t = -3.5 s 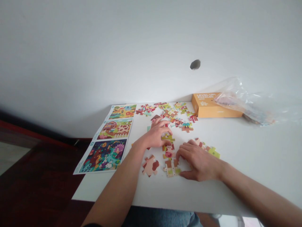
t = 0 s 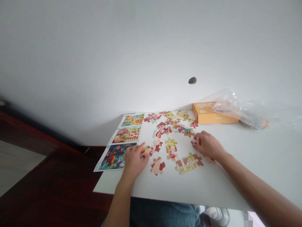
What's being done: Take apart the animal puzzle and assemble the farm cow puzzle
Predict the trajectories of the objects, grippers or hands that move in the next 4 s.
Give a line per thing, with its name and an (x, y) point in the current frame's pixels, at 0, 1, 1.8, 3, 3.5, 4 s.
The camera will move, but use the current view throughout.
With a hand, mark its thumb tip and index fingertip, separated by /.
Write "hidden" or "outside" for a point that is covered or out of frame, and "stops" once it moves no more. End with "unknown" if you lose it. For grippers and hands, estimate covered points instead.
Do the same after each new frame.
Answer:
cow body puzzle piece with yellow-green edge: (148, 151) (174, 154) (183, 159) (179, 158) (179, 159) (187, 163)
left hand: (146, 153)/(145, 143) (170, 155)/(170, 156) (165, 159)/(168, 155) (167, 165)/(169, 160) stops
right hand: (195, 143)/(195, 140) (181, 156)/(180, 158) (182, 151)/(187, 157) (181, 165)/(182, 156) (182, 170)/(182, 159) (191, 143)/(193, 138)

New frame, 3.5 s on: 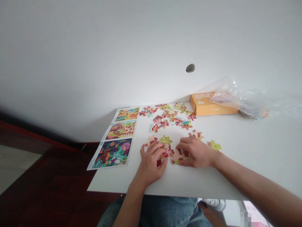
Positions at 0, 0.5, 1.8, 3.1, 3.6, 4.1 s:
joined fence puzzle pieces: (192, 160) (192, 160) (192, 160) (198, 154) (200, 152) (200, 152)
cow body puzzle piece with yellow-green edge: (177, 156) (186, 160) stops
cow rump puzzle piece with brown spots: (196, 135) (197, 134) (182, 144) (185, 144) stops
green puzzle piece: (215, 146) (215, 146) (215, 146) (215, 146) (215, 146) (208, 143)
left hand: (164, 159)/(167, 154) (163, 160)/(167, 154) (163, 155)/(166, 145) (171, 162)/(177, 152) (176, 170)/(181, 167) (166, 155)/(169, 150)
right hand: (180, 164)/(180, 153) (190, 137)/(191, 131) (180, 148)/(179, 141) (194, 168)/(190, 153) (203, 130)/(203, 128) (208, 161)/(202, 148)

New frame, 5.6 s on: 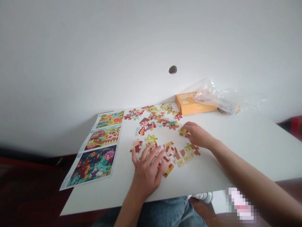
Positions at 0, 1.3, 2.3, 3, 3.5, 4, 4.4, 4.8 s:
green puzzle piece: (184, 132) (170, 139) (167, 144) (164, 146) (165, 147) (166, 150) (166, 152) (169, 150)
left hand: (166, 164)/(168, 153) (157, 159)/(160, 151) (159, 159)/(160, 149) (160, 160)/(162, 150) (160, 160)/(161, 149) (160, 160)/(160, 148) (161, 160)/(160, 147) (143, 158)/(144, 151)
right hand: (189, 134)/(183, 132) (171, 144)/(171, 138) (168, 150)/(165, 142) (169, 148)/(164, 143) (168, 153)/(165, 145) (168, 159)/(164, 148) (168, 160)/(164, 150) (171, 158)/(169, 150)

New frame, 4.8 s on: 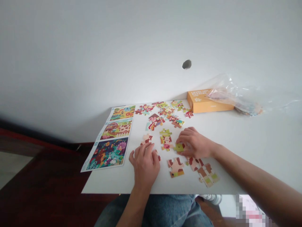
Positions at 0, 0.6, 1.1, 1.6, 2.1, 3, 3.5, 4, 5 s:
green puzzle piece: (180, 147) (182, 149) (187, 147) (190, 150) stops
pink and dark red cow puzzle piece: (147, 139) (147, 139) (148, 140) (149, 136) (177, 128) (177, 139) stops
left hand: (153, 151)/(155, 145) (149, 144)/(146, 138) (150, 141)/(149, 137) (152, 132)/(151, 126) (166, 128)/(168, 128) (168, 139)/(171, 135) stops
right hand: (181, 155)/(179, 146) (186, 149)/(187, 148) (184, 149)/(186, 148) (179, 143)/(176, 140) (181, 132)/(182, 137) (181, 134)/(177, 136) (181, 136)/(180, 137) (180, 143)/(177, 137) (181, 144)/(176, 137)

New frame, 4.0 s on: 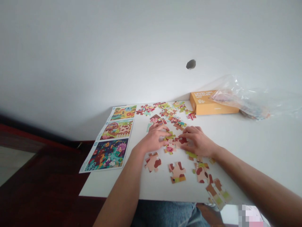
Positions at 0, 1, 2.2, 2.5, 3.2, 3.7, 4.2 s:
green puzzle piece: (192, 154) (192, 154) (192, 154) (192, 154) (192, 154) (191, 145) (190, 145)
left hand: (168, 142)/(172, 137) (168, 141)/(173, 137) (169, 143)/(174, 137) (174, 145)/(176, 136) (172, 145)/(176, 145) (170, 143)/(175, 144) (169, 143)/(175, 144)
right hand: (182, 147)/(179, 140) (183, 147)/(177, 140) (183, 148)/(178, 140) (181, 147)/(178, 140) (192, 150)/(191, 145) (190, 140)/(192, 138) (190, 149)/(190, 142)

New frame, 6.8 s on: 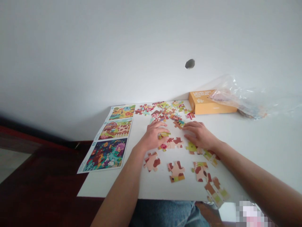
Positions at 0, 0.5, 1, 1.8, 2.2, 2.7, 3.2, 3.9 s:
fence and cow leg puzzle piece: hidden (174, 111) (177, 121) (175, 135) (176, 138) (174, 149) stops
right hand: (186, 135)/(182, 131) (172, 113)/(175, 109) (179, 119)/(180, 112) (182, 136)/(179, 127) (182, 137)/(178, 132) (180, 146)/(178, 146) (180, 145)/(181, 146) (180, 150)/(182, 145)

